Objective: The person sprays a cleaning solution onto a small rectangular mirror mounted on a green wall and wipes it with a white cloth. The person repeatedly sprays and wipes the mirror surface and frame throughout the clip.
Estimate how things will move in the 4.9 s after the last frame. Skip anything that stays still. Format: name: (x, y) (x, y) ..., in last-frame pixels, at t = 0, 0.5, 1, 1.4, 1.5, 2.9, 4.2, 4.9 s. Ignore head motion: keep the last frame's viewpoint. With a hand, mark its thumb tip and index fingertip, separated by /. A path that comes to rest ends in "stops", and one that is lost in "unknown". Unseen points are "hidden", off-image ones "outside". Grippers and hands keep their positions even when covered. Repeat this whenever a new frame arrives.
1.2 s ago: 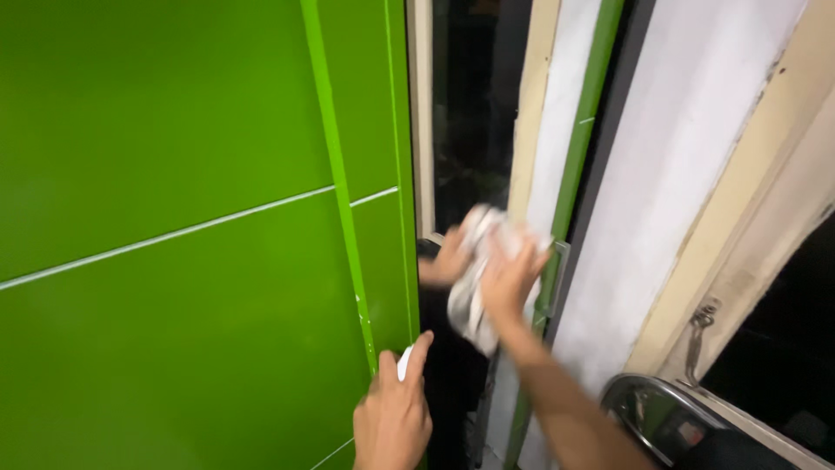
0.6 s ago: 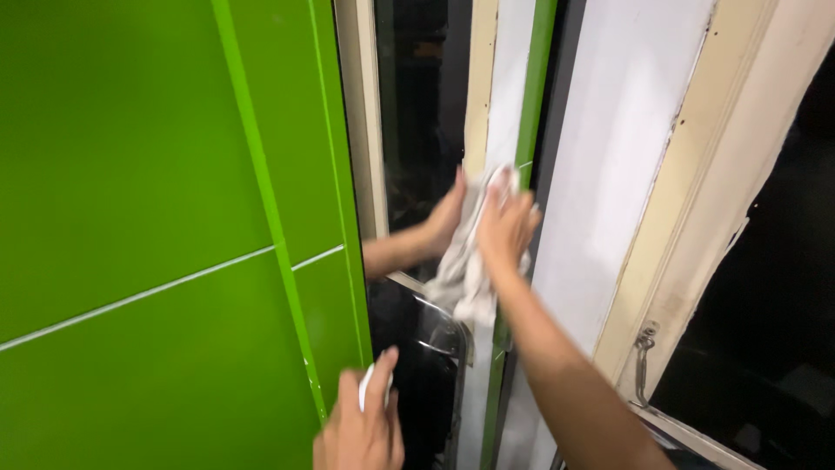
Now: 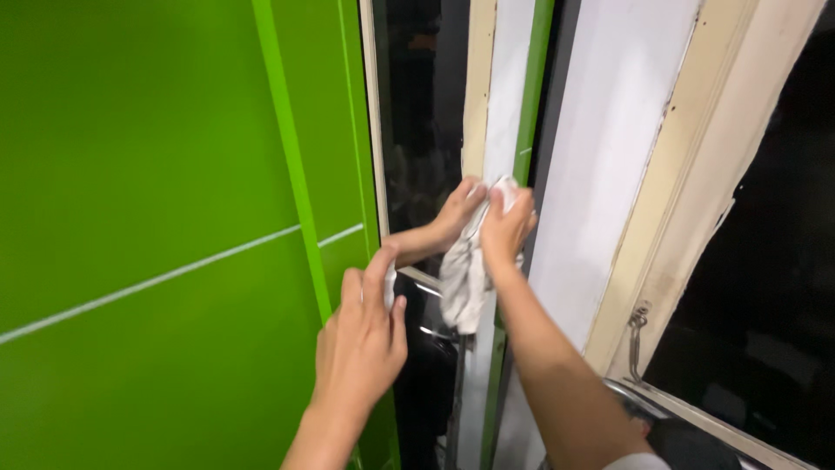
white cloth: (480, 253) (465, 273) (441, 220) (437, 173) (436, 171) (502, 434) (489, 335) (419, 224)
small white spray bottle: (386, 292) (381, 304) (376, 298) (372, 296) (372, 297) (443, 435) (451, 308) (369, 248)
left hand: (402, 302)/(388, 246) (399, 311)/(390, 251) (397, 306)/(391, 248) (397, 303)/(389, 245) (397, 304)/(390, 246) (461, 457)/(495, 420) (468, 340)/(479, 277) (386, 253)/(367, 202)
right hand: (491, 192)/(512, 183) (460, 229)/(472, 209) (419, 224)/(409, 191) (419, 193)/(397, 155) (417, 191)/(396, 153) (534, 433)/(550, 414) (501, 291)/(475, 279) (401, 248)/(400, 219)

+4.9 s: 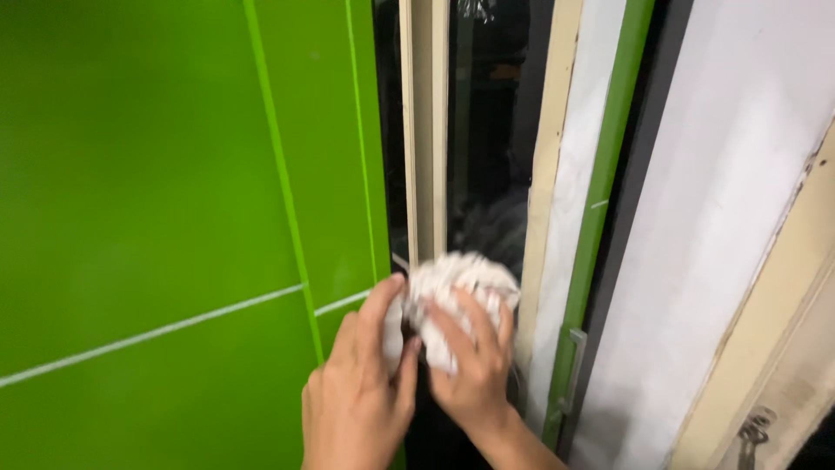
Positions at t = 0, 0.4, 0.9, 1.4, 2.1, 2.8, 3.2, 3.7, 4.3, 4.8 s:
white cloth: (462, 298) (548, 208) (579, 208) (591, 187) (618, 154) (560, 170) (496, 229) (482, 302) (496, 337) (550, 258)
small white spray bottle: (390, 337) (396, 334) (387, 337) (387, 348) (388, 342) (392, 333) (388, 330) (388, 329) (407, 329) (455, 352)
left hand: (413, 342)/(393, 277) (414, 342)/(403, 264) (407, 342)/(402, 270) (410, 353)/(399, 270) (404, 346)/(395, 276) (410, 337)/(402, 270) (405, 340)/(401, 272) (409, 347)/(408, 274) (428, 349)/(433, 280) (465, 363)/(472, 302)
right hand: (437, 327)/(438, 291) (532, 230)/(533, 187) (551, 232)/(553, 182) (566, 215)/(561, 167) (587, 185)/(585, 131) (530, 212)/(505, 170) (480, 266)/(448, 241) (451, 322)/(433, 312) (463, 349)/(454, 336) (525, 280)/(521, 250)

